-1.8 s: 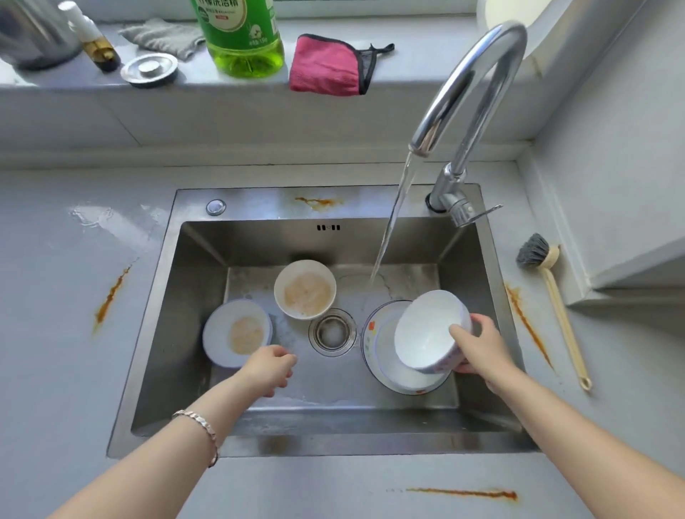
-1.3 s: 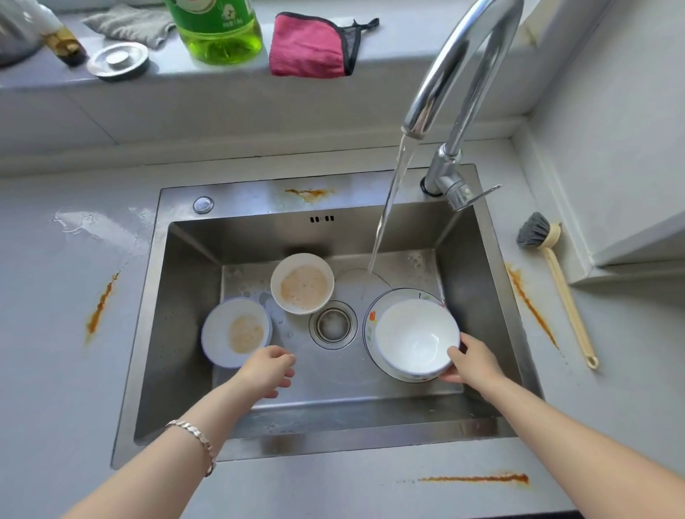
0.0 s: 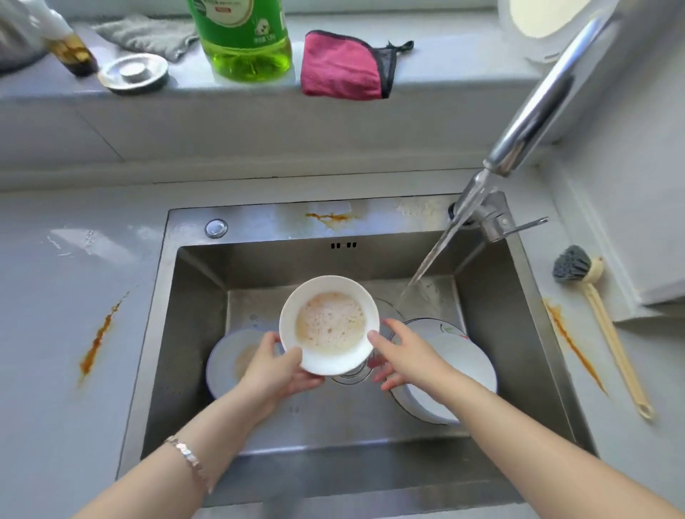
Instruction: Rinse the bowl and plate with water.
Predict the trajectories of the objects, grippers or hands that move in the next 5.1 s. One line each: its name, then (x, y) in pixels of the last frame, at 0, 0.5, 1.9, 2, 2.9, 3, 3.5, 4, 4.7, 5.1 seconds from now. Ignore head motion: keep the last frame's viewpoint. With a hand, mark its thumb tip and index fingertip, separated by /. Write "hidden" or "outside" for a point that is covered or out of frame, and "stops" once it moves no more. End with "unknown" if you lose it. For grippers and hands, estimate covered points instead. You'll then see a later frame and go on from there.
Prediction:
white bowl with thin branch pattern: (330, 325) (349, 361) (406, 290) (408, 294) (377, 305) (400, 298) (407, 290) (394, 290) (458, 276) (420, 241)
left hand: (297, 355)/(298, 339) (327, 371)/(292, 325) (371, 274)/(379, 252) (376, 278)/(386, 253) (358, 280)/(343, 258) (366, 275)/(364, 257) (367, 269)/(382, 251) (331, 287)/(335, 286) (458, 262)/(450, 235) (367, 262)/(413, 265)
right hand: (366, 333)/(374, 317) (396, 360)/(382, 346) (431, 318)/(384, 274) (423, 338)/(368, 267) (399, 373)/(365, 306) (397, 386)/(358, 324) (397, 382)/(339, 295) (404, 282)/(400, 290) (450, 261)/(432, 269) (459, 224)/(440, 226)

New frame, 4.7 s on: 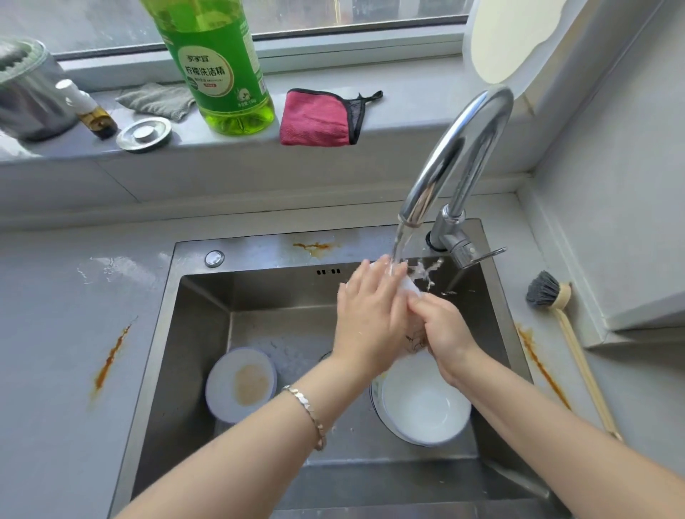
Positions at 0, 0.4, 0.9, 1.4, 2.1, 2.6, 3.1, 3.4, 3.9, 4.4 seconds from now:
white bowl with thin branch pattern: (408, 305) (377, 273) (366, 313) (370, 307) (383, 395) (427, 390) (422, 399) stops
white bowl with blue rim and blue flowers: (241, 385) (241, 385) (241, 385) (241, 385) (241, 385) (241, 385) (230, 390) (240, 384) (264, 364) (349, 335)
left hand: (402, 293)/(406, 266) (334, 291)/(380, 293) (336, 296)/(342, 301) (308, 290)/(332, 294) (272, 411)/(280, 410) (276, 412)/(284, 412) (244, 420)/(244, 421) (234, 407)/(229, 410) (240, 399)/(243, 375) (315, 342)/(320, 329)
right hand: (402, 291)/(385, 298) (403, 259)/(385, 261) (385, 327)/(385, 307) (404, 328)/(401, 279) (393, 415)/(380, 353) (462, 390)/(462, 393) (372, 402)/(383, 382) (315, 399)/(320, 393) (305, 382)/(319, 365) (390, 352)/(379, 348)

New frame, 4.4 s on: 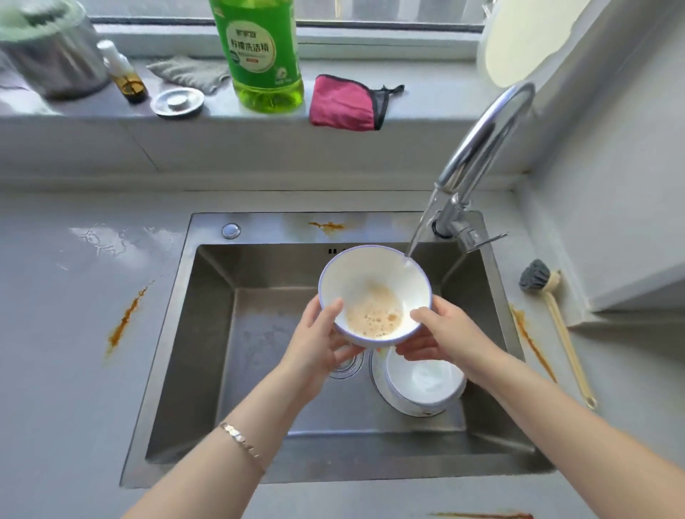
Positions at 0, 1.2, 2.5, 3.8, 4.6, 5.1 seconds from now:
white bowl with blue rim and blue flowers: (375, 295) (330, 295) (368, 277) (369, 296) (427, 294) (408, 270)
left hand: (342, 301)/(345, 292) (323, 281)/(302, 248) (345, 256)/(347, 248) (332, 272)/(335, 279) (426, 237)/(422, 239) (369, 247)/(388, 271)
right hand: (409, 313)/(401, 309) (366, 307)/(366, 327) (402, 310)/(396, 318) (392, 283)/(393, 291) (426, 266)/(436, 283) (440, 255)/(438, 267)

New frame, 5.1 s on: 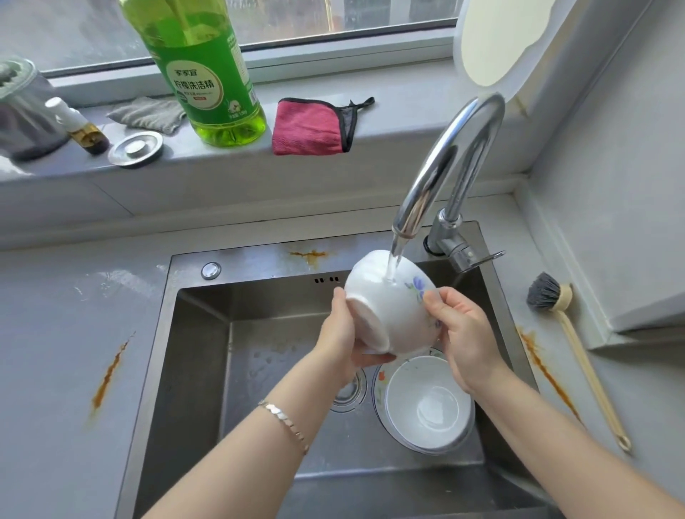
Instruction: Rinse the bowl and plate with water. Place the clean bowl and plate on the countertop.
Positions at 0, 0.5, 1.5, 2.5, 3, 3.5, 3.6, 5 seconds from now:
white bowl with thin branch pattern: (428, 402) (428, 402) (428, 402) (428, 402) (428, 402) (426, 409) (425, 406) (363, 392)
white bowl with blue rim and blue flowers: (393, 304) (396, 305) (392, 322) (339, 354) (277, 379) (244, 439) (266, 446) (162, 461)
left hand: (344, 286)/(371, 306) (388, 323)/(356, 287) (340, 301)/(352, 286) (306, 324)/(312, 329) (282, 348)/(253, 303) (258, 398)/(235, 360) (263, 394)/(249, 375) (192, 431)/(172, 369)
right hand: (420, 292)/(417, 308) (428, 289)/(407, 281) (422, 344)/(416, 308) (469, 267)/(471, 248) (448, 355)/(444, 312) (463, 410)/(457, 377) (466, 409)/(474, 386) (418, 389)/(392, 355)

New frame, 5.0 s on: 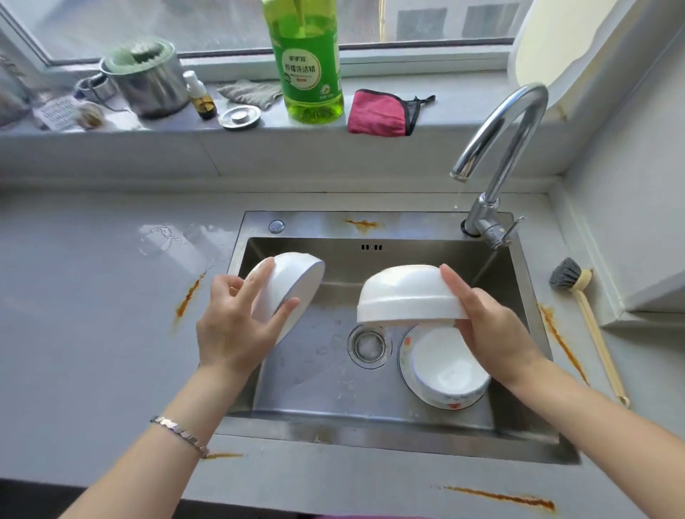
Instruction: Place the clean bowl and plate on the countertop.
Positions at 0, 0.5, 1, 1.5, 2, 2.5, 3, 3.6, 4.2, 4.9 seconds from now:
white bowl with blue rim and blue flowers: (449, 364) (449, 364) (449, 364) (449, 364) (449, 364) (449, 364) (449, 364) (449, 364) (461, 314) (478, 304)
white bowl with thin branch pattern: (413, 296) (412, 317) (403, 349) (417, 358) (262, 322) (113, 230) (101, 215) (112, 219) stops
white bowl with blue rim and blue flowers: (285, 295) (306, 326) (349, 360) (356, 364) (271, 375) (131, 267) (123, 250) (134, 247) stops
left hand: (292, 297)/(272, 264) (299, 302)/(275, 281) (337, 320)/(353, 316) (379, 366)/(373, 320) (235, 348)/(243, 319) (94, 245)/(103, 248) (100, 237)/(107, 235) (293, 340)/(305, 341) (411, 370)/(402, 355) (425, 369)/(425, 339)
right hand: (452, 312)/(442, 264) (456, 317)/(443, 270) (433, 378)/(418, 353) (440, 374)/(428, 360) (310, 324)/(290, 309) (163, 249)/(160, 246) (139, 230)/(158, 232) (360, 355)/(364, 350) (483, 373)/(478, 367) (468, 378)/(465, 355)

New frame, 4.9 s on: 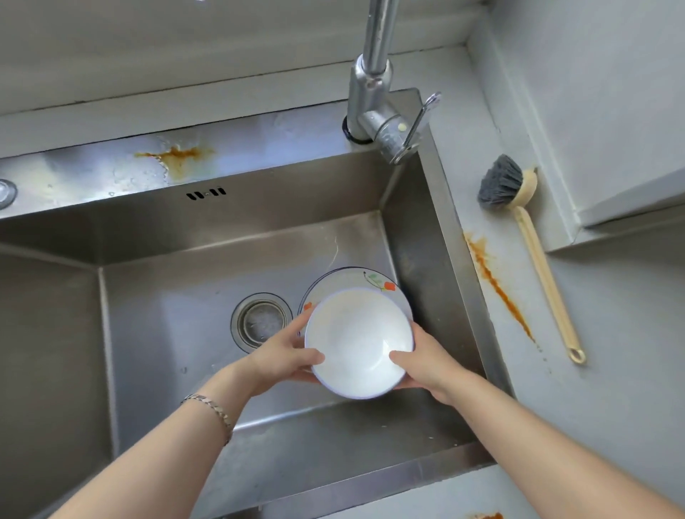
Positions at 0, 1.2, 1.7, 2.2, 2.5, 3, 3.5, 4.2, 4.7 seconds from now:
white bowl with blue rim and blue flowers: (359, 342) outside outside outside outside outside outside outside outside

